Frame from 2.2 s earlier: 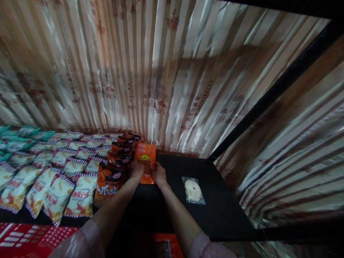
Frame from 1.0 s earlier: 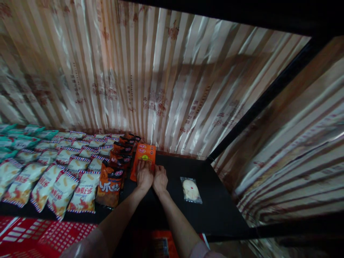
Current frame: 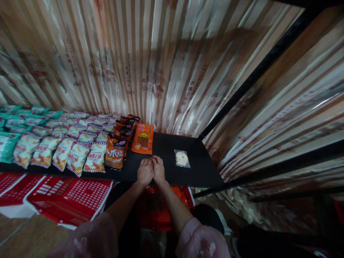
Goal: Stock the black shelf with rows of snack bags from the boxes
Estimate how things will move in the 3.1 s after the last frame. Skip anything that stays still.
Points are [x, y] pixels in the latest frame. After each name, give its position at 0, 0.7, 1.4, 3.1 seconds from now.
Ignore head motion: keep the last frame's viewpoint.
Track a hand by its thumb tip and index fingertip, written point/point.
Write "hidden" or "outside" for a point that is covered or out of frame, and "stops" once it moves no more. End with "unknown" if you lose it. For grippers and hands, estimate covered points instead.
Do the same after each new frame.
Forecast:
left hand: [151, 164]/[153, 162] [150, 172]/[153, 168] [152, 183]/[156, 179] [157, 229]/[155, 202]
right hand: [153, 163]/[150, 159] [154, 169]/[149, 165] [156, 180]/[151, 176] [150, 197]/[151, 192]

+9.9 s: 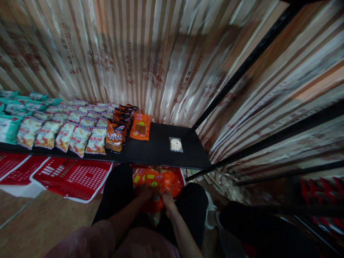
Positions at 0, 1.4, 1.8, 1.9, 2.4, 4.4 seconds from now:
orange snack stick packet: hidden [149, 202] [148, 204] [147, 205] [149, 207] [149, 189]
right hand: [158, 191]/[156, 185] [150, 186]/[147, 184] [152, 187]/[149, 185] [153, 188]/[149, 185] [154, 189]/[153, 185] [159, 182]/[157, 186]

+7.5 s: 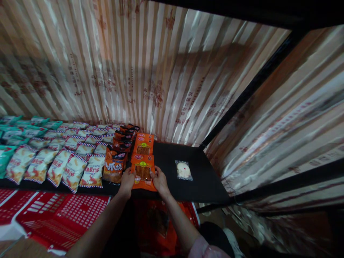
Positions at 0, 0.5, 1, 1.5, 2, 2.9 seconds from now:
orange snack stick packet: [142, 173] [143, 167] [143, 163] [144, 159] stops
left hand: [136, 172]/[136, 167] [138, 168]/[137, 163] [137, 163]/[136, 160] [138, 159]/[137, 157] [139, 158]/[139, 155] [139, 159]/[137, 154]
right hand: [151, 171]/[152, 166] [151, 166]/[151, 162] [150, 162]/[152, 158] [150, 158]/[151, 154] stops

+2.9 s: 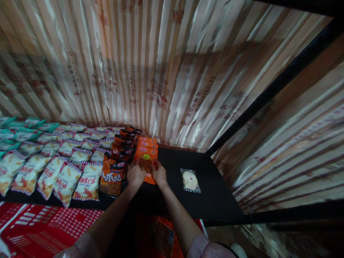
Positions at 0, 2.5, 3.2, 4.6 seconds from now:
left hand: [140, 168]/[139, 161] [142, 158]/[143, 151] [143, 161]/[147, 155] [142, 161]/[146, 155]
right hand: [153, 166]/[154, 160] [157, 145]/[155, 146] [156, 146]/[156, 147] [156, 151]/[157, 149]

